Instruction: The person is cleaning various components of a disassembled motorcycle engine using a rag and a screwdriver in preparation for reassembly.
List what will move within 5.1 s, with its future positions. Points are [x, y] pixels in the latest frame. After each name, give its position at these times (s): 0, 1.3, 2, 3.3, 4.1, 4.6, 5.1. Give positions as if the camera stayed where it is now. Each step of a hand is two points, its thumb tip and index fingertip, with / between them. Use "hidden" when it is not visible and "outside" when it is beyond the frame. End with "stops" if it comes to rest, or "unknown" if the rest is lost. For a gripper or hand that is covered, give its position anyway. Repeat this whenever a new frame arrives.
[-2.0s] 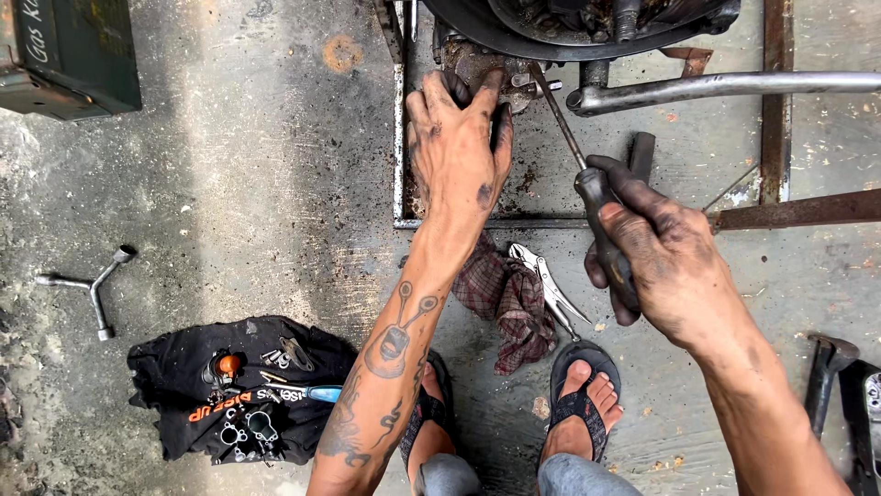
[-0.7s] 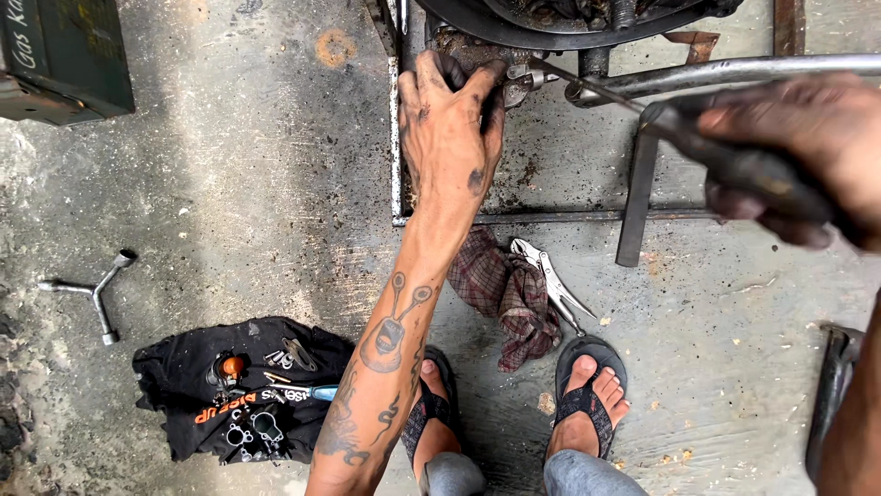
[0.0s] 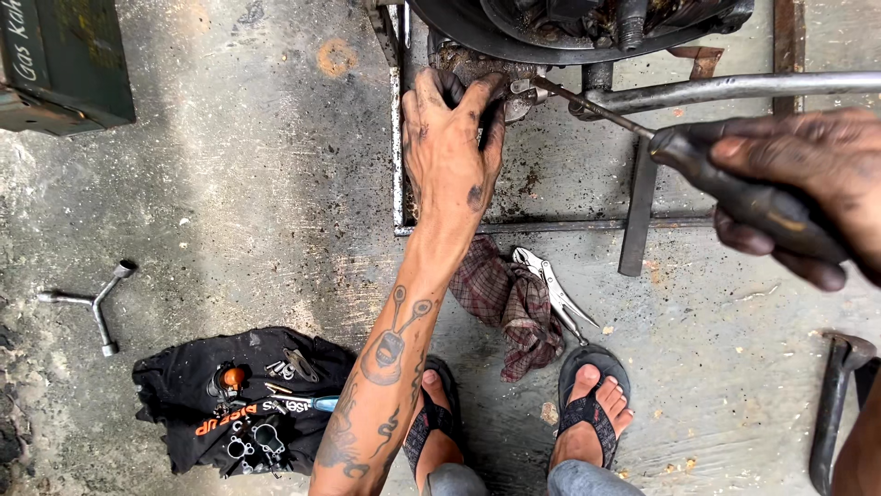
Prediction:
black-handled screwdriver: [677, 149] [578, 230] [570, 215] [562, 216] [556, 219] [556, 221] [586, 206]
left hand: [495, 111]/[494, 79] [486, 108]/[477, 80] [492, 110]/[479, 83] [493, 112]/[459, 69] [483, 112]/[447, 80] [502, 118]/[440, 67] [499, 114]/[446, 65]
right hand: [720, 145]/[675, 157] [597, 267]/[584, 217] [589, 242]/[568, 207] [565, 255]/[581, 208] [553, 251]/[555, 220] [554, 246]/[553, 222] [597, 248]/[593, 227]

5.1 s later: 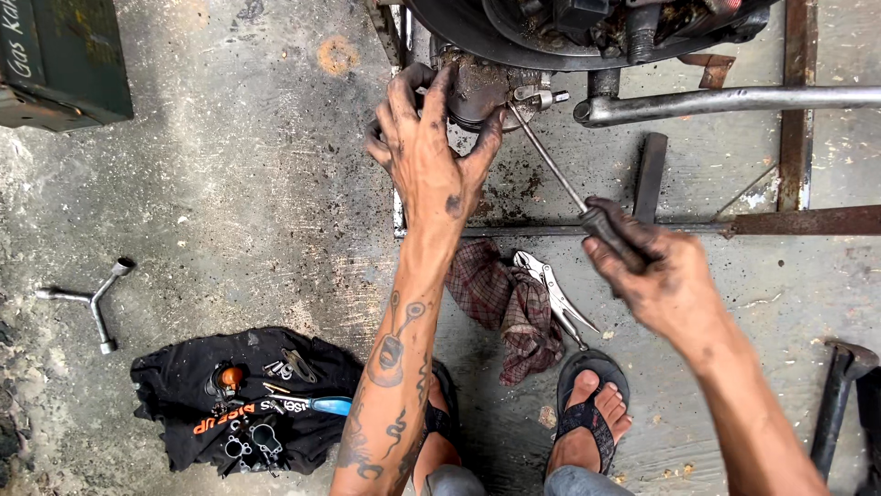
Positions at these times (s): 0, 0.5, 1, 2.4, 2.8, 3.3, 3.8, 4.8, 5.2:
black-handled screwdriver: [586, 214] [630, 173] [586, 225] [609, 161] [644, 100] [651, 104] [559, 184] [528, 193] [528, 232]
left hand: [500, 120]/[446, 69] [504, 134]/[447, 69] [512, 131]/[445, 67] [506, 137]/[447, 64] [508, 132]/[452, 64] [514, 136]/[451, 67] [500, 135]/[442, 61] [475, 129]/[421, 66] [440, 109]/[425, 72]
right hand: [597, 257]/[593, 235] [651, 206]/[643, 179] [592, 255]/[597, 225] [617, 149]/[624, 199] [658, 86]/[632, 142] [637, 120]/[700, 121] [572, 201]/[606, 261] [518, 217]/[526, 169] [526, 196]/[494, 161]

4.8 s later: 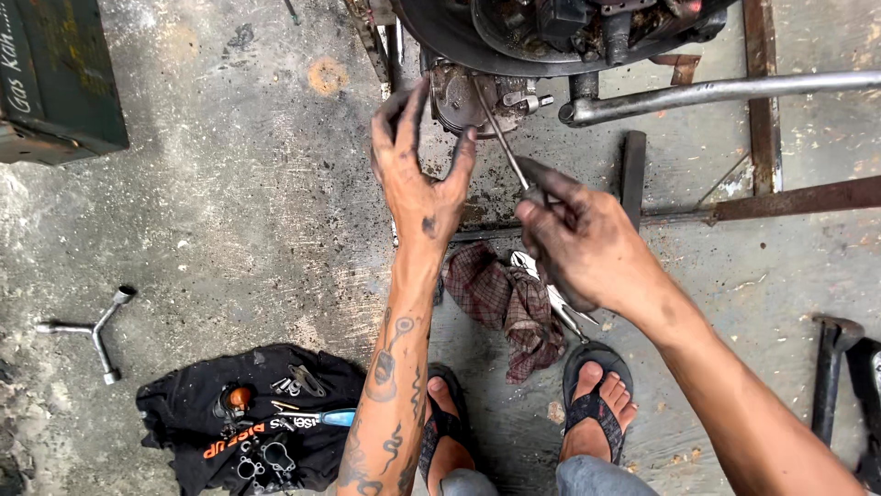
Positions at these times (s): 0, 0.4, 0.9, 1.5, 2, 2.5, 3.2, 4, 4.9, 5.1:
black-handled screwdriver: [530, 196] [544, 241] [490, 232] [498, 217] [538, 281] [562, 278] [502, 238] [483, 187] [587, 191] [562, 181]
red plaid rag: [505, 307] [505, 307] [505, 307] [505, 307] [512, 318] [488, 278] [472, 245] [474, 171] [487, 183] [487, 184]
left hand: [475, 139]/[421, 85] [442, 123]/[425, 90] [433, 119]/[427, 84] [434, 119]/[424, 81] [487, 250]/[451, 230] [450, 268]/[424, 220] [420, 203]/[432, 205] [463, 117]/[460, 104] [464, 126]/[469, 127] [463, 129]/[470, 135]
right hand: [524, 219]/[526, 174] [531, 198]/[497, 168] [497, 198]/[467, 178] [488, 149]/[488, 162] [542, 295]/[536, 271] [564, 287]/[549, 268] [536, 235]/[525, 212] [519, 180]/[508, 177] [567, 176]/[537, 169] [547, 179]/[521, 163]

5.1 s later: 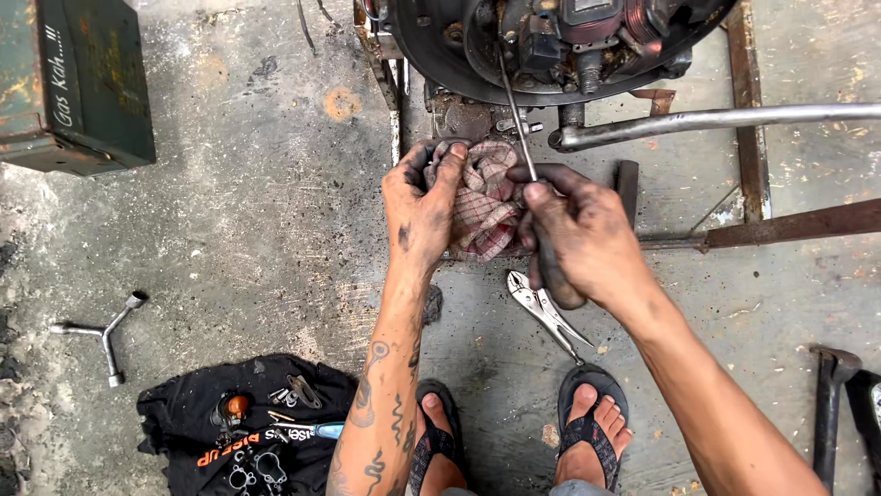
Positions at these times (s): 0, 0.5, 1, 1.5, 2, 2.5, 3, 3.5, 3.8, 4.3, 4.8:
black-handled screwdriver: [535, 187] [536, 205] [556, 219] [595, 210] [590, 263] [554, 276] [515, 291] stops
red plaid rag: [482, 200] [485, 214] [502, 218] [519, 225] [533, 252] [562, 317] [570, 253] [585, 171] [548, 234] [556, 179] [492, 156]
left hand: [461, 150]/[468, 156] [459, 163]/[465, 163] [470, 165]/[474, 176] [482, 176]/[496, 171] [485, 203]/[495, 225] [522, 237]/[532, 245] [481, 211]/[484, 219] [535, 148]/[523, 162] [506, 165]/[515, 202] [494, 177]/[508, 190] [455, 190]/[476, 203]
right hand: [535, 195]/[513, 182] [533, 217]/[527, 205] [541, 227]/[549, 239] [589, 226]/[576, 225] [594, 265]/[576, 268] [552, 322]/[561, 316] [602, 234]/[581, 226] [535, 160]/[565, 133] [511, 218]/[520, 207] [544, 166]/[551, 157] [488, 173]/[495, 175]

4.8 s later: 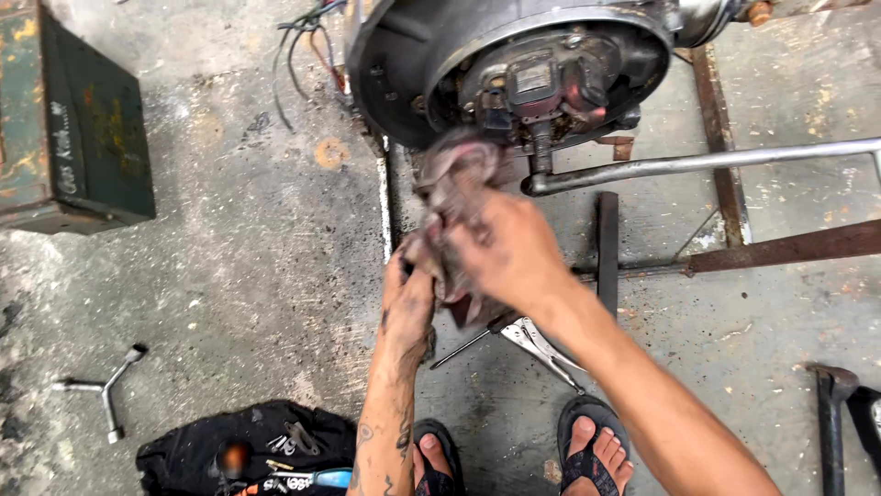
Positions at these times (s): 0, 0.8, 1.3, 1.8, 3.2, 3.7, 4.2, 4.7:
red plaid rag: [456, 214] [467, 204] [444, 204] [450, 230] [413, 225] [405, 224] [504, 203] [542, 205]
left hand: [435, 235]/[457, 244] [449, 255]/[465, 285] [399, 233]/[418, 230] [412, 218]/[422, 215] [406, 240]/[406, 238] [411, 246]/[388, 219] [444, 249]/[431, 219] [440, 242]/[455, 232]
right hand: [463, 219]/[472, 218] [464, 230]/[483, 213] [420, 208]/[435, 200] [450, 196]/[465, 138] [422, 173]/[445, 128] [398, 153]/[389, 142] [528, 188]/[552, 125] [540, 224]/[579, 151]

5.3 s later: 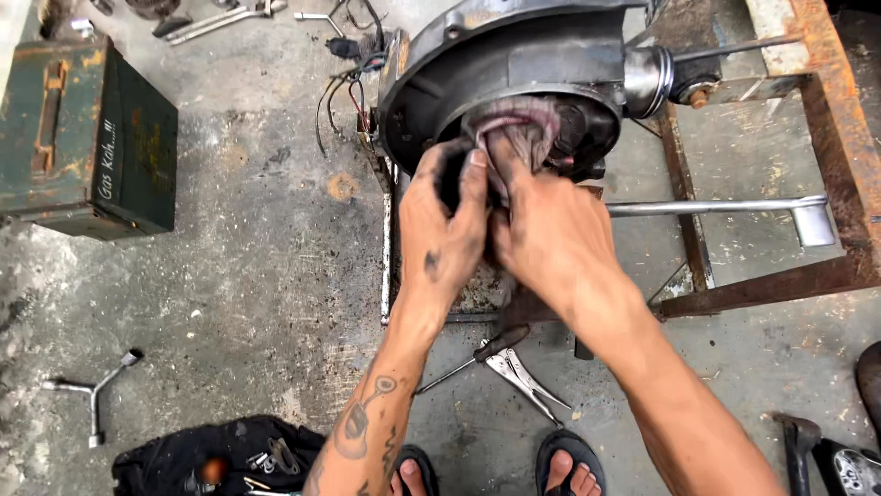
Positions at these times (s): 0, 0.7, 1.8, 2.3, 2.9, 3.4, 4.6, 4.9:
red plaid rag: [512, 152] [551, 204] [504, 222] [493, 229] [477, 264] [499, 247] [473, 350] [510, 304]
left hand: [471, 158]/[477, 156] [493, 193]/[499, 185] [476, 207]/[480, 181] [465, 216]/[473, 199] [438, 185]/[425, 145] [451, 217]/[457, 195] [446, 323]/[457, 325] [486, 333]/[492, 310]
right hand: [506, 224]/[506, 158] [521, 219]/[543, 185] [487, 263]/[492, 234] [466, 272]/[483, 244] [462, 293]/[475, 257] [491, 277]/[488, 266] [482, 364]/[458, 334] [500, 344]/[491, 303]

